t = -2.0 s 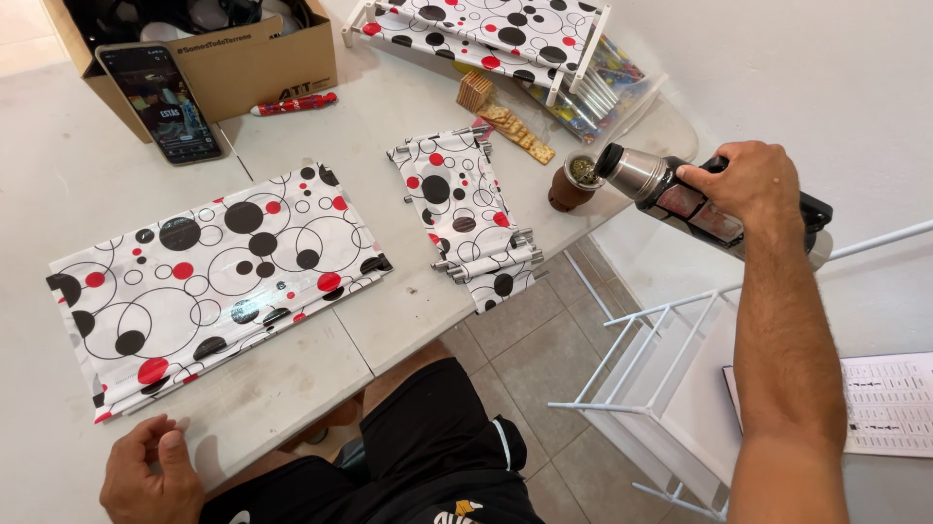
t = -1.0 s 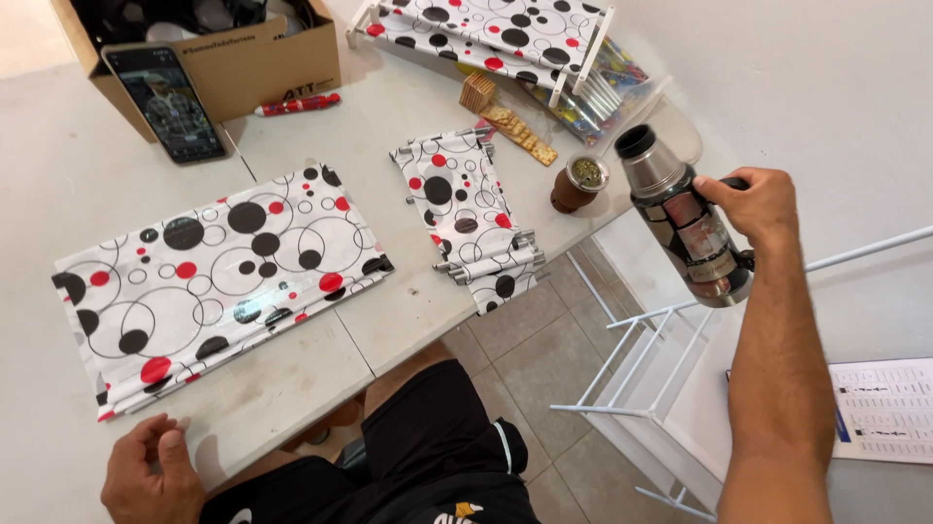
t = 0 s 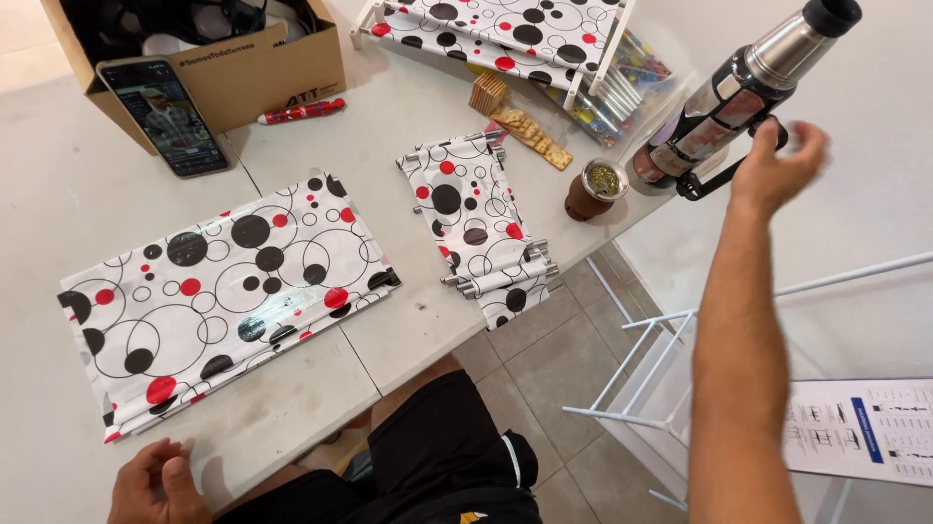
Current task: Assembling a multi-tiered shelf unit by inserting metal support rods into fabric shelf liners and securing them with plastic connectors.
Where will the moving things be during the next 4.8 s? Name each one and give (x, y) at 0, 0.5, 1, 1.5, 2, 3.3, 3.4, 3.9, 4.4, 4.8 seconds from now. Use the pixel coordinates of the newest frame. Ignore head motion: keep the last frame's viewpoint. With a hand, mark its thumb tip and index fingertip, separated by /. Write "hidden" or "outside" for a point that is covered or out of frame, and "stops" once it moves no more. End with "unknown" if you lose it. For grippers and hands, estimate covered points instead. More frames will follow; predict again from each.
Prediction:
brown mate cup with metal straw: (595, 189) (592, 193) (535, 234) (246, 480) outside (368, 366) (474, 271) (584, 202) (573, 203) (565, 204)
left hand: (174, 459)/(170, 442) (174, 460)/(171, 443) (166, 469)/(166, 449) (156, 474)/(160, 450) (152, 475)/(158, 451) (159, 471)/(160, 448) (161, 469)/(162, 446) (172, 458)/(167, 442) (22, 440)/(9, 435) (5, 391)/outside
right hand: (775, 125)/(793, 126) (578, 194)/(633, 159) (526, 236)/(589, 178) outside/(289, 372) outside/(169, 514) (380, 415)/(439, 271) (478, 289)/(542, 209) (581, 197)/(611, 167) unknown

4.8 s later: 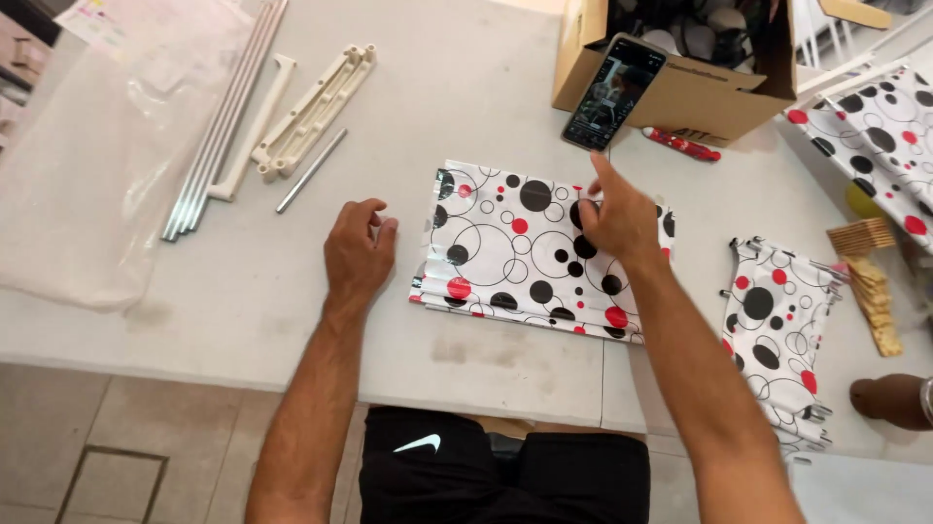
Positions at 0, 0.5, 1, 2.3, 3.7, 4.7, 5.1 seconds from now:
long metal rod: (238, 116) (238, 116) (238, 116) (235, 111) (457, 189) (796, 360) (764, 354)
long metal rod: (229, 118) (229, 118) (229, 118) (225, 110) (449, 189) (755, 353) (741, 351)
circle-patterned fabric shelf liner: (539, 250) (539, 250) (539, 250) (539, 250) (539, 250) (536, 257) (490, 269)
left hand: (390, 221)/(382, 210) (389, 214)/(382, 202) (389, 216)/(384, 200) (197, 219)/(192, 223) (416, 349)/(417, 354) (525, 336)/(531, 315) (483, 341)/(474, 332)
right hand: (582, 203)/(594, 159) (603, 157)/(609, 108) (637, 288)/(662, 263) (599, 353)/(618, 322) (615, 153)/(652, 94) (731, 421)/(713, 402) (734, 421)/(717, 404)

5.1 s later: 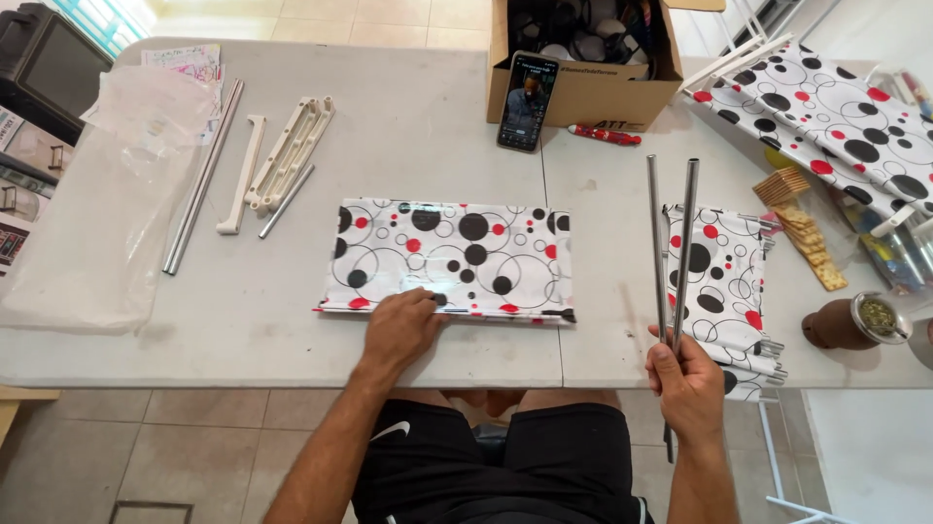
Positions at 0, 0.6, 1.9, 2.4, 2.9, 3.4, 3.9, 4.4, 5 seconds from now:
long metal rod: (681, 284) (650, 303) (667, 378) (672, 382) (641, 378) (571, 352) (587, 347) (429, 320) (431, 325)
long metal rod: (660, 284) (636, 303) (661, 381) (680, 390) (656, 383) (592, 357) (685, 356) (550, 320) (638, 304)
circle-patterned fabric shelf liner: (450, 261) (428, 265) (428, 255) (432, 250) (445, 256) (442, 267) (428, 263) stops
left hand: (442, 314)/(436, 309) (526, 330)/(524, 318) (516, 298)/(516, 296) (525, 323)/(523, 315) (517, 349)/(525, 334) (525, 342)/(514, 336) (506, 332)/(504, 326) (520, 330)/(516, 332) (522, 243)/(522, 232)
right hand: (658, 342)/(647, 334) (651, 350)/(643, 353) (671, 389)/(672, 383) (674, 395)/(677, 384) (648, 389)/(648, 380) (596, 366)/(596, 355) (674, 366)/(683, 361) (555, 337)/(561, 334) (644, 314)/(646, 306)

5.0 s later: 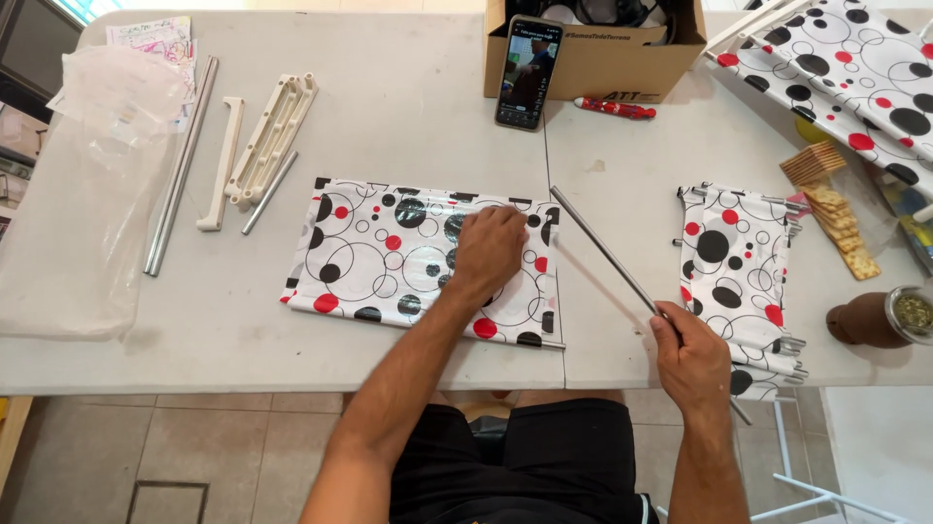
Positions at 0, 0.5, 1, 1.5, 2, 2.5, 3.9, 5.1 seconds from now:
long metal rod: (650, 304) (705, 294) (707, 287) (712, 289) (705, 284) (703, 290) (699, 297) (701, 299)
left hand: (525, 237)/(525, 224) (529, 211)/(531, 208) (526, 214)/(535, 209) (530, 212)/(538, 204) (508, 210)/(527, 210) (507, 206)/(526, 192) (533, 208)/(536, 210) (534, 207)/(536, 210)
right hand: (657, 315)/(659, 306) (708, 302)/(709, 291) (707, 292)/(707, 282) (711, 291)/(711, 280) (704, 287)/(697, 273) (702, 291)/(696, 278) (695, 298)/(694, 286) (695, 299)/(694, 287)

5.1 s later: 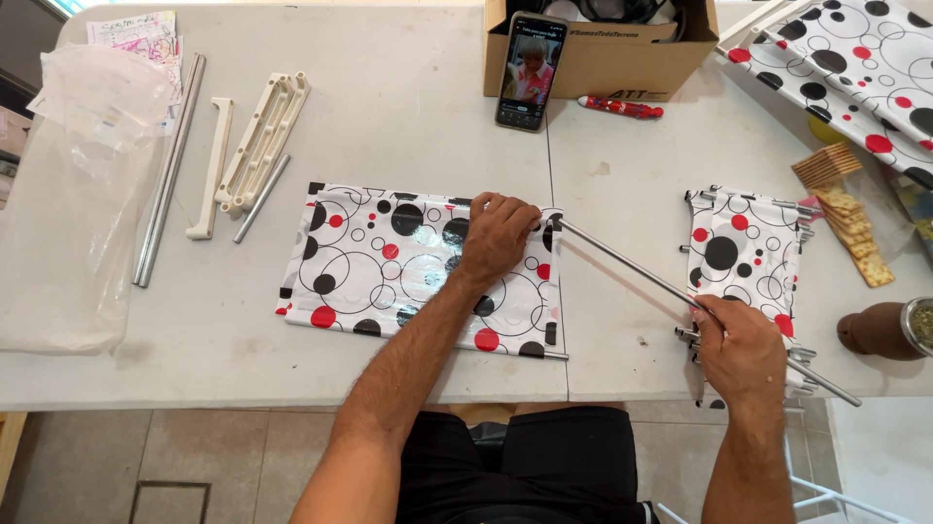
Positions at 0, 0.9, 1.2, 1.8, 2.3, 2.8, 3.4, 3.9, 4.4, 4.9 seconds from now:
long metal rod: (707, 311) (700, 310) (700, 311) (699, 314) (696, 315) (694, 318) (689, 321) (673, 351) (659, 361) (668, 359)
right hand: (701, 311)/(700, 298) (699, 311)/(695, 296) (698, 314)/(692, 297) (697, 318)/(693, 301) (696, 320)/(690, 302) (693, 321)/(688, 304) (688, 325)/(685, 308) (667, 351)/(668, 333) (654, 360)/(656, 343) (660, 361)/(664, 343)

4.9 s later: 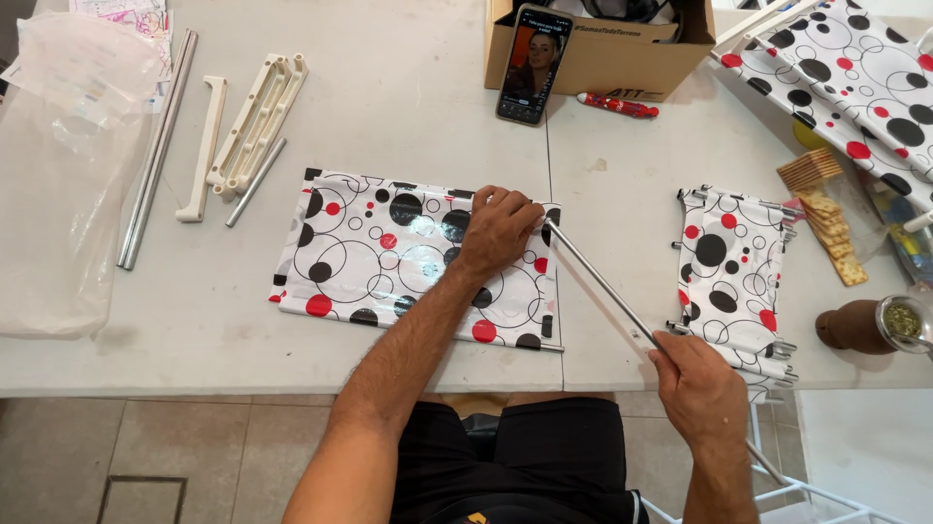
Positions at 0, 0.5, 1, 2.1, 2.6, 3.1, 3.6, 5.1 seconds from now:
long metal rod: (420, 329) (420, 329) (420, 329) (420, 329) (420, 329) (420, 329) (420, 329) (461, 334)
long metal rod: (663, 351) (712, 291) (591, 224) (467, 198) stops
circle-patterned fabric shelf liner: (421, 259) (418, 259) (434, 268) (453, 255) (458, 257) (450, 262) stops
white plastic connector bar: (204, 148) (204, 148) (204, 148) (204, 148) (204, 148) (204, 148) (148, 149) (595, 312)
left hand: (538, 213)/(537, 217) (538, 216)/(541, 220) (571, 224)/(570, 219) (561, 204)/(564, 204) (461, 276)/(464, 259) (209, 219)/(200, 202) (156, 229)/(167, 238) (338, 325)/(323, 308)
right hand: (653, 354)/(658, 336) (703, 292)/(697, 281) (597, 224)/(595, 208) (584, 212)/(587, 197) (597, 276)/(622, 242) (585, 327)/(610, 302) (581, 329)/(604, 308) (587, 353)/(596, 342)

